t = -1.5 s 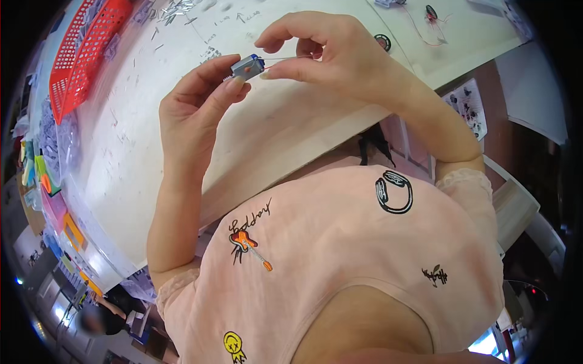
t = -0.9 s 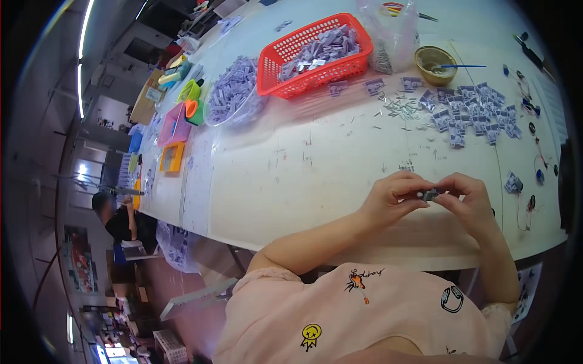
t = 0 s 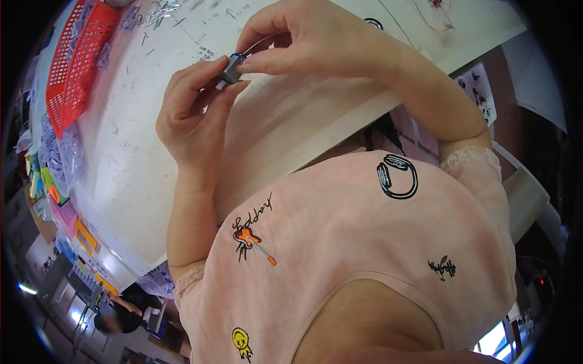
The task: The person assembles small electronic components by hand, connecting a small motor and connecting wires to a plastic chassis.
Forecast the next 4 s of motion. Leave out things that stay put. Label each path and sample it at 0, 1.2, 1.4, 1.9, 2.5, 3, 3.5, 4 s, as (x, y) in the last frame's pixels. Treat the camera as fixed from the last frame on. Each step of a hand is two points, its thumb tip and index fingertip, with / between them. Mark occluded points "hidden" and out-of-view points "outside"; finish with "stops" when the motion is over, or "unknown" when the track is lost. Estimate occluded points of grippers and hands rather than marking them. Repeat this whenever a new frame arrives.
small grey motor with blue cap and wires: (232, 69) (230, 31) (214, 34) (217, 73) (229, 69) (246, 61) (312, 50) (297, 34)
lavender plastic chassis: hidden (217, 80) (217, 80) (222, 84) (227, 82) (234, 80) (285, 66) (275, 48)
left hand: (237, 84)/(222, 58) (192, 82)/(162, 52) (211, 99)/(189, 63) (229, 99)/(215, 73) (225, 96)/(222, 68) (233, 93)/(226, 61) (278, 80)/(287, 47) (266, 64)/(275, 29)
right hand: (253, 65)/(256, 54) (246, 28)/(248, 23) (233, 25)/(237, 20) (241, 66)/(234, 53) (274, 6)/outside (403, 13)/outside outside outside

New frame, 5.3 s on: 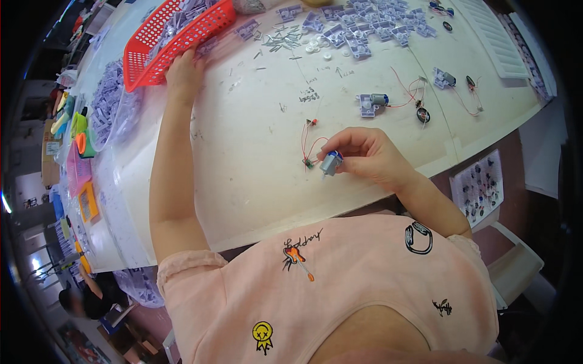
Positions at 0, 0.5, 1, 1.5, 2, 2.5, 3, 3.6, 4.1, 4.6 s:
small grey motor with blue cap and wires: (331, 163) (319, 152) (298, 175) (285, 175) (287, 175) (283, 176) (274, 174) (281, 159) (262, 160) (278, 151)
lavender plastic chassis: (206, 46) (197, 77) (261, 167) hidden hidden hidden hidden (258, 162) (257, 164) (271, 163)
left hand: (202, 57)/(196, 47) (203, 84)/(191, 75) (272, 188)/(258, 149) (284, 179)/(277, 156) (284, 176)/(281, 160) (279, 179)/(271, 158) (274, 177)/(266, 158) (261, 175)/(245, 142) (262, 175)/(255, 152) (269, 170)/(267, 148)
right hand: (337, 165)/(323, 149) (326, 164)/(316, 144) (311, 155)/(303, 137) (314, 167)/(308, 156) (304, 173)/(294, 156) (295, 168)/(292, 164) (301, 169)/(303, 163) (291, 157)/(296, 147) (275, 156)/(279, 146) (335, 121)/(331, 108)

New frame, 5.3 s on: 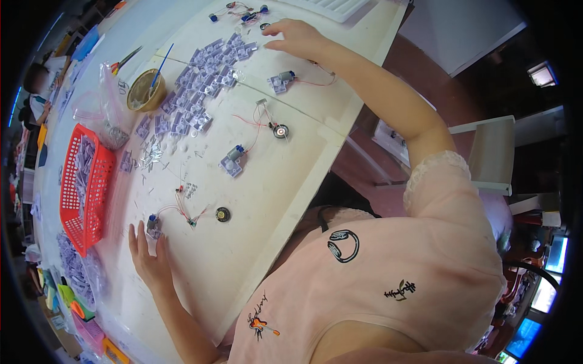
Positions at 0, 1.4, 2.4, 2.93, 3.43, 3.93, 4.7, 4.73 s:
small grey motor with blue cap and wires: (264, 9) hidden (263, 10) (288, 32) (282, 112) (276, 227) (257, 237) (258, 237)
left hand: (156, 237)/(142, 223) (150, 247)/(140, 226) (238, 292)/(245, 290) (229, 259)/(233, 247) (243, 265)/(255, 250) (283, 250)/(265, 224) (263, 252)/(249, 244) (263, 253)/(250, 244)
right hand: (267, 45)/(265, 34) (249, 153)/(240, 136) (263, 33)/(264, 27) (299, 26)/(295, 16) outside (291, 241)/(279, 237) (274, 243)/(264, 234) (275, 243)/(265, 235)

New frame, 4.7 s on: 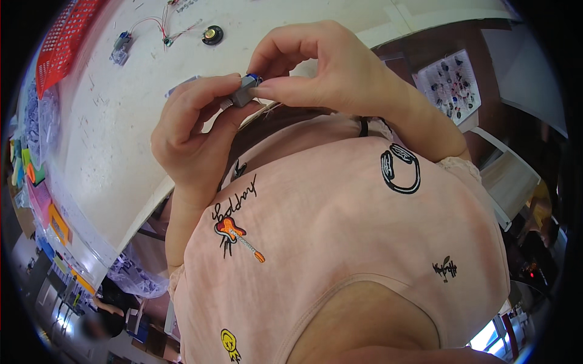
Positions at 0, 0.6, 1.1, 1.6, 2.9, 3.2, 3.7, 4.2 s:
small grey motor with blue cap and wires: (244, 91) (253, 94) (255, 90) (255, 83) (209, 73) (215, 80) (208, 82) (208, 82)
lavender plastic chassis: (180, 87) (180, 87) hidden hidden (200, 95) (206, 100) (200, 101) (200, 101)
left hand: (244, 102)/(231, 77) (256, 111)/(241, 83) (261, 109)/(243, 81) (261, 104)/(243, 75) (213, 110)/(200, 78) (210, 117)/(204, 82) (117, 58)/(111, 44) outside
right hand: (268, 89)/(259, 75) (293, 97)/(285, 95) (291, 82)/(279, 82) (279, 80)/(269, 79) (224, 75)/(215, 64) (235, 83)/(212, 57) (276, 27)/(262, 8) (274, 19)/(264, 8)

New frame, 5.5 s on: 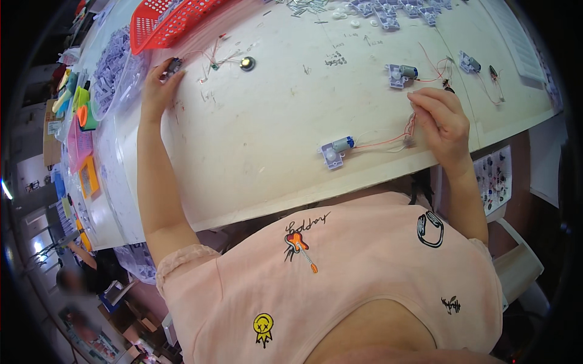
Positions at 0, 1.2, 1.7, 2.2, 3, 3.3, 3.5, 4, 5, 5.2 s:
small grey motor with blue cap and wires: (407, 71) (314, 63) (255, 74) (255, 73) (255, 73) (255, 73) (255, 73) (247, 94) (209, 121) (207, 131)
lavender plastic chassis: (395, 76) (300, 68) (243, 82) (243, 79) (243, 79) (243, 79) (243, 79) (237, 102) (205, 133) (200, 142)
small grey motor with blue cap and wires: (174, 66) (167, 69) (169, 67) (164, 67) (156, 67) stops
lavender plastic chassis: (167, 75) (164, 79) (166, 75) (162, 75) (154, 76) stops
small grey motor with blue cap and wires: (343, 144) (205, 102) (170, 101) (170, 101) (170, 103) (161, 88) stops
lavender plastic chassis: (331, 156) (198, 113) (169, 112) (169, 112) (167, 113) (157, 96) stops
left hand: (180, 73)/(172, 59) (206, 120)/(198, 98) (171, 80)/(160, 65) (171, 66)/(164, 50) (173, 119)/(161, 98) (162, 103)/(153, 85) (179, 88)/(169, 65) (251, 115)/(245, 83) (203, 81)/(199, 66) (215, 133)/(209, 113)
right hand: (419, 106)/(414, 95) (309, 73)/(311, 56) (266, 81)/(259, 63) (337, 79)/(329, 67) (347, 82)/(339, 70) (346, 79)/(339, 68) (350, 67)/(344, 56) (349, 73)/(340, 51) (345, 82)/(333, 68) (345, 84)/(337, 70)

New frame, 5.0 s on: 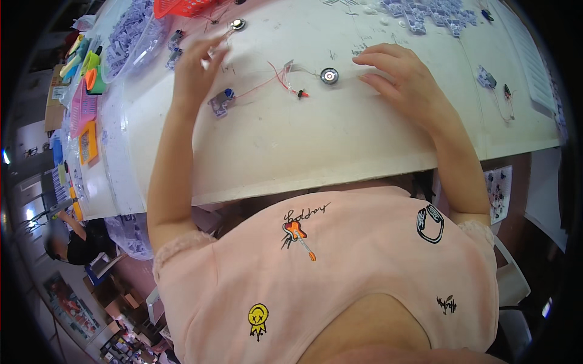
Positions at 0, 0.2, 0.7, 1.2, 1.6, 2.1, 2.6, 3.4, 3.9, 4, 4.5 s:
small grey motor with blue cap and wires: (225, 96) (221, 105) (166, 72) (178, 75) stops
lavender plastic chassis: (219, 106) (213, 115) (160, 84) (175, 86) stops
wired motor and chassis assembly: (486, 78) (486, 78) (486, 78) (486, 78) (480, 79) (253, 107) (171, 104) (188, 94) stops
small grey motor with blue cap and wires: (486, 15) (486, 15) (486, 15) (486, 15) (486, 15) (486, 15) (486, 15) (483, 12) (517, 65) (518, 69) (510, 67)
left hand: (225, 54)/(223, 38) (230, 108)/(227, 87) (175, 74)/(170, 58) (422, 61)/(446, 45) (471, 84)/(478, 78) (247, 122)/(251, 87) (173, 111)/(167, 93) unknown
right hand: (371, 77)/(362, 61) (371, 78)/(366, 63) (374, 94)/(370, 79) (508, 101)/(515, 96) (500, 97)/(502, 92) (361, 107)/(350, 89) (265, 103)/(251, 82) (474, 10)/(480, 5) (512, 65)/(511, 56) (513, 66)/(513, 57) (501, 67)/(503, 49)

